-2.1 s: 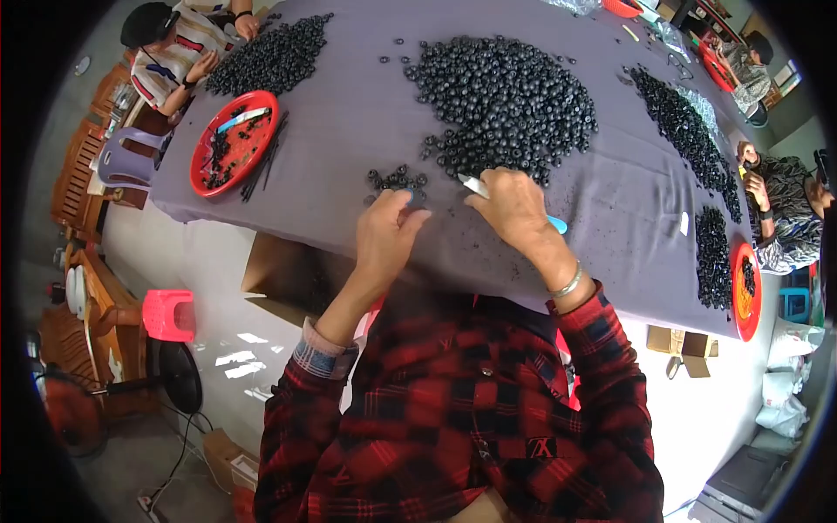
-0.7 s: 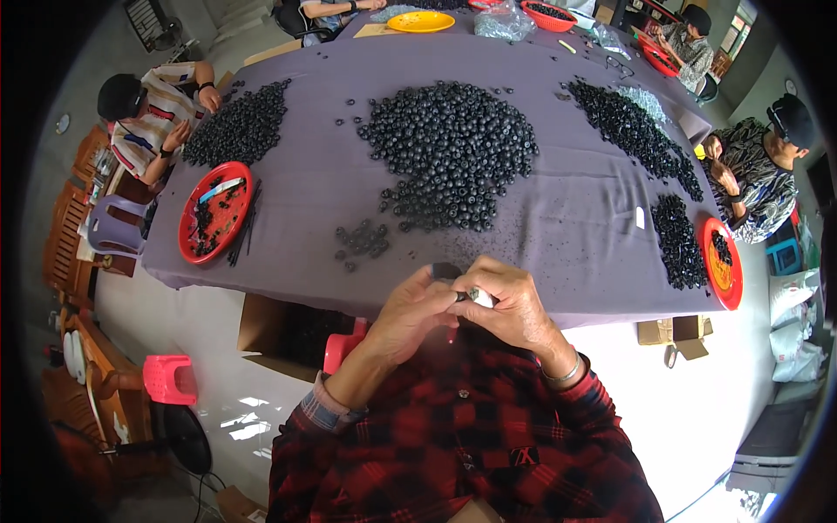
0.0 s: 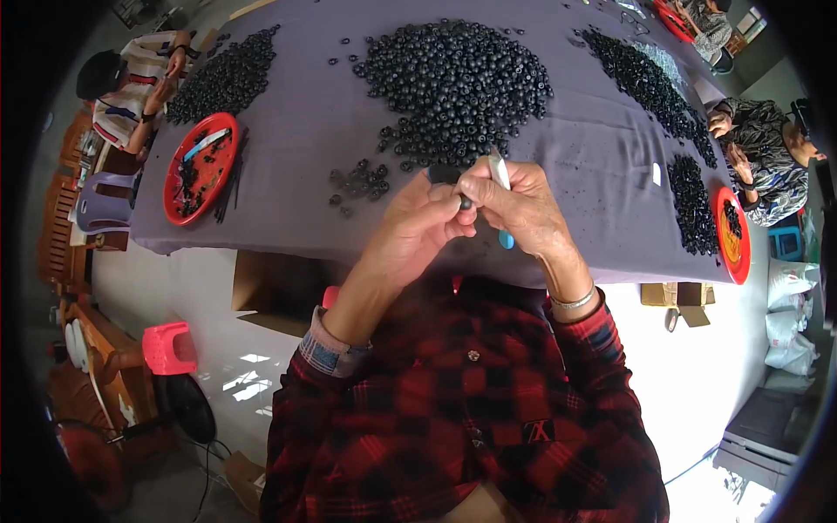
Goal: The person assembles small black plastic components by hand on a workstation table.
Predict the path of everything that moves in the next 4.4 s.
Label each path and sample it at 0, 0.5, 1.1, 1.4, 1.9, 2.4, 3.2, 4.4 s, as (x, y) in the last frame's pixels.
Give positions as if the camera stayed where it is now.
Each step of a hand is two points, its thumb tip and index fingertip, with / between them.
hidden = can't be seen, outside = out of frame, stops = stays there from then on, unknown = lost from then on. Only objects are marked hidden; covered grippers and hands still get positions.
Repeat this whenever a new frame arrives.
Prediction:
white craft knife with blue end: (498, 175) (475, 223) (502, 184) (478, 247) (430, 154) (437, 151) (493, 219) (468, 232)
small black plastic bead: (466, 201) (457, 209) (478, 244) hidden hidden hidden hidden hidden
small black plastic bead: hidden hidden hidden hidden hidden (419, 166) (458, 231) (444, 221)
left hand: (453, 196)/(463, 176) (442, 203)/(443, 181) (470, 238)/(473, 210) (456, 242)/(453, 224) (395, 202)/(388, 192) (383, 191)/(373, 186) (449, 225)/(454, 194) (431, 217)/(438, 197)
right hand: (467, 185)/(461, 194) (462, 236)/(465, 210) (494, 191)/(494, 181) (456, 258)/(453, 240) (427, 167)/(436, 161) (425, 172)/(430, 162) (451, 242)/(460, 227) (454, 245)/(458, 220)

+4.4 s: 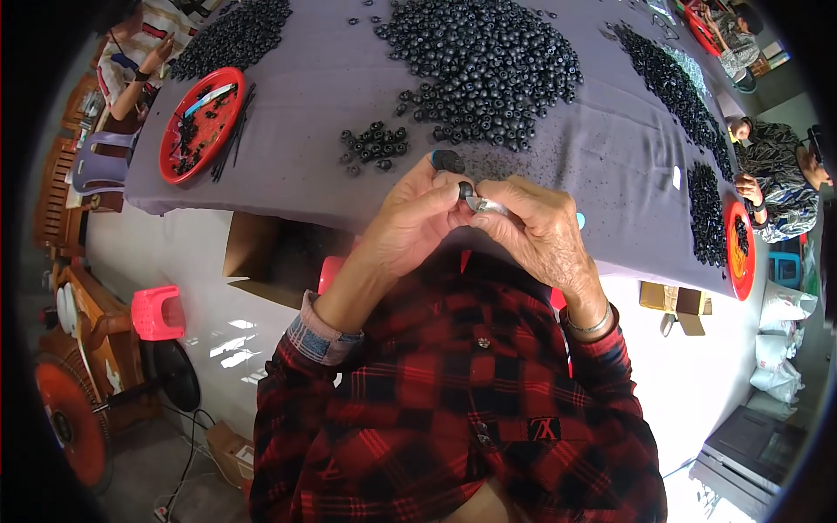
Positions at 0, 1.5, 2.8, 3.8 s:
white craft knife with blue end: (492, 205) (441, 130) (511, 196) (496, 203)
left hand: (453, 184)/(461, 164) (383, 163)/(368, 158) (470, 196)/(473, 176) (459, 184)/(465, 159)
right hand: (476, 217)/(482, 191) (441, 145)/(448, 129) (474, 212)/(486, 198) (478, 216)/(484, 193)

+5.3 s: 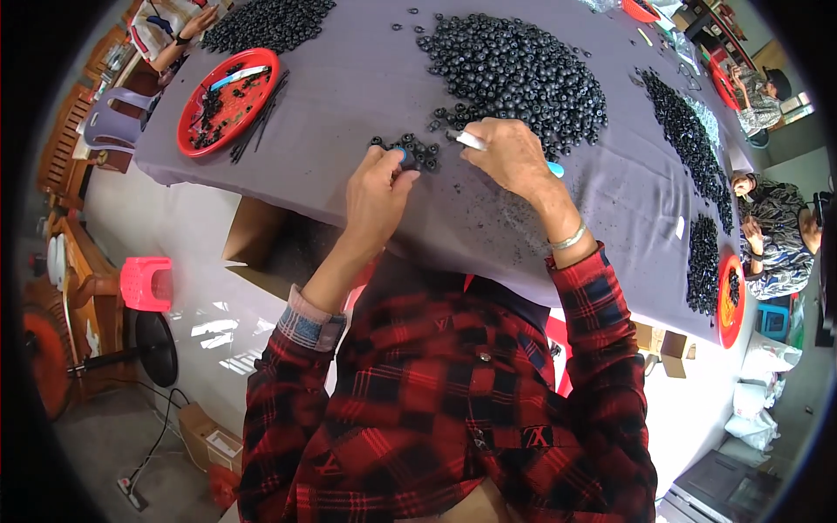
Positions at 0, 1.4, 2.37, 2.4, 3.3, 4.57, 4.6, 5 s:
white craft knife with blue end: (472, 140) (541, 218) (538, 206) (540, 215) (542, 219) (539, 226) stops
left hand: (414, 173)/(404, 160) (496, 230)/(505, 211) (493, 231)/(496, 219) (489, 227)/(490, 214) (416, 145)/(408, 132) (404, 148)/(397, 139) (402, 148)/(395, 139) (312, 174)/(303, 169)
right hand: (470, 154)/(474, 140) (509, 223)/(505, 222) (533, 214)/(533, 205) (530, 221)/(532, 208) (532, 220)/(552, 225) (528, 229)/(546, 231) stops

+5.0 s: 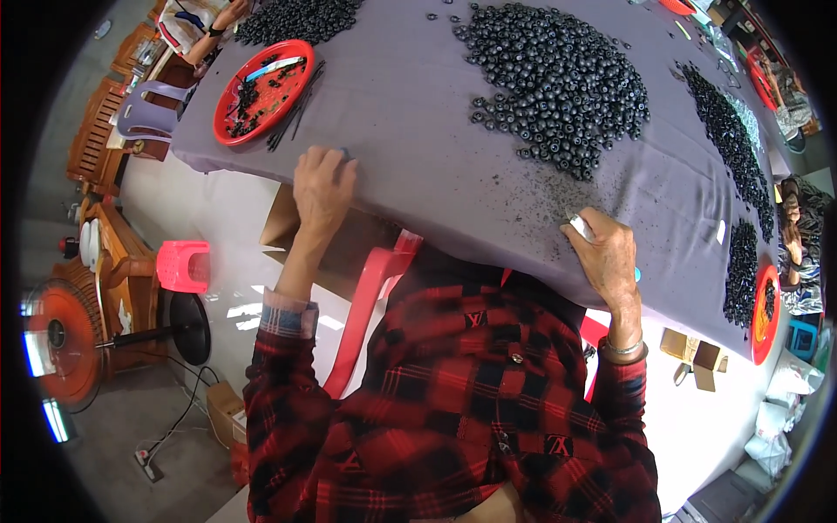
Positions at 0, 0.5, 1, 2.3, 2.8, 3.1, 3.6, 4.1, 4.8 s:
white craft knife with blue end: (581, 226) (593, 218) (585, 220) (566, 205) (603, 141) (574, 126) (482, 80) outside (607, 193)
large handful of black plastic beads: hidden hidden (541, 131) (546, 156) stops
left hand: (350, 162)/(342, 157) (360, 151)/(345, 140) (541, 146)/(523, 104) (465, 157)/(464, 141) (465, 149)/(463, 137) (466, 153)/(462, 132) (473, 157)/(468, 138) (476, 156)/(469, 136) (537, 184)/(533, 132)
right hand: (569, 227)/(585, 229) (582, 221)/(601, 230) (575, 223)/(593, 228) (558, 210)/(574, 208) (594, 149)/(602, 147) (572, 138)/(579, 129) (487, 94)/(491, 84) (314, 21)/(346, 1) (556, 202)/(563, 170)

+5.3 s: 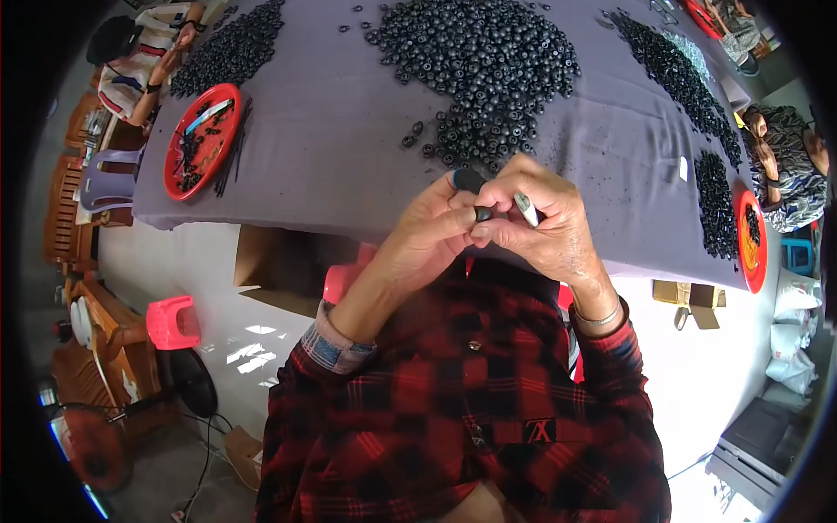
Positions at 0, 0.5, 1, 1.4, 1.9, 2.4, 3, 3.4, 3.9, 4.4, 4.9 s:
white craft knife with blue end: (526, 208) (509, 227) (518, 203) (484, 223) (537, 187) (509, 209) (469, 165) (538, 213) (515, 234) (514, 239) (506, 240)
small black plastic bead: (483, 213) (479, 234) (466, 212) (461, 210) (493, 247) (483, 241) (360, 161) (362, 168) stops
small black plastic bead: hidden hidden hidden hidden hidden hidden hidden (500, 204) (489, 225) hidden hidden
left hand: (473, 209)/(480, 178) (472, 230)/(483, 211) (457, 210)/(460, 191) (451, 208)/(452, 187) (488, 251)/(492, 226) (477, 233)/(478, 213) (366, 165)/(357, 146) (477, 193)/(468, 185) (478, 213)/(487, 207) (476, 227)/(483, 211) (479, 229)/(491, 215)
right hand: (478, 224)/(483, 204) (472, 244)/(472, 230) (490, 210)/(500, 191) (471, 235)/(476, 213) (521, 186)/(518, 179) (477, 225)/(489, 226) (464, 173)/(479, 167) (505, 213)/(508, 199) (489, 234)/(492, 215) (483, 246)/(486, 226) (485, 244)/(490, 229)

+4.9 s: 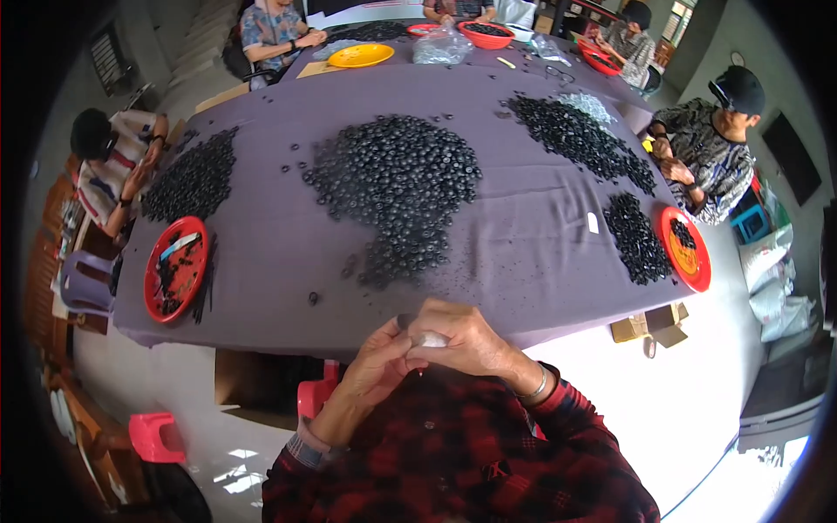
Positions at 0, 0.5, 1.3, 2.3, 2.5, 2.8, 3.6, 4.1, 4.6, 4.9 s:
white craft knife with blue end: (432, 340) (434, 332) (418, 323) (436, 312) (433, 327) (437, 304) (349, 249) (448, 330) (435, 325) (438, 307)
small black plastic bead: hidden hidden (392, 321) (402, 329) (404, 336) (409, 344) (333, 311) (297, 294) stops
small black plastic bead: (347, 272) (347, 272) (347, 272) (347, 272) (347, 272) (347, 272) (343, 263) (425, 337) (416, 336) (411, 336)
left hand: (410, 336)/(419, 322) (407, 343)/(408, 310) (388, 322)/(383, 291) (397, 330)/(395, 294) (402, 335)/(403, 304) (407, 341)/(399, 320) (326, 289)/(320, 283) (413, 334)/(411, 324) (405, 334)/(406, 315) (402, 332)/(403, 317)
right hand: (416, 347)/(416, 334) (409, 345)/(412, 339) (408, 333)/(410, 313) (411, 338)/(407, 303) (409, 351)/(405, 331) (414, 315)/(422, 322) (352, 267)/(351, 256) (422, 348)/(419, 333) (409, 346)/(409, 336) (413, 327)/(411, 319)

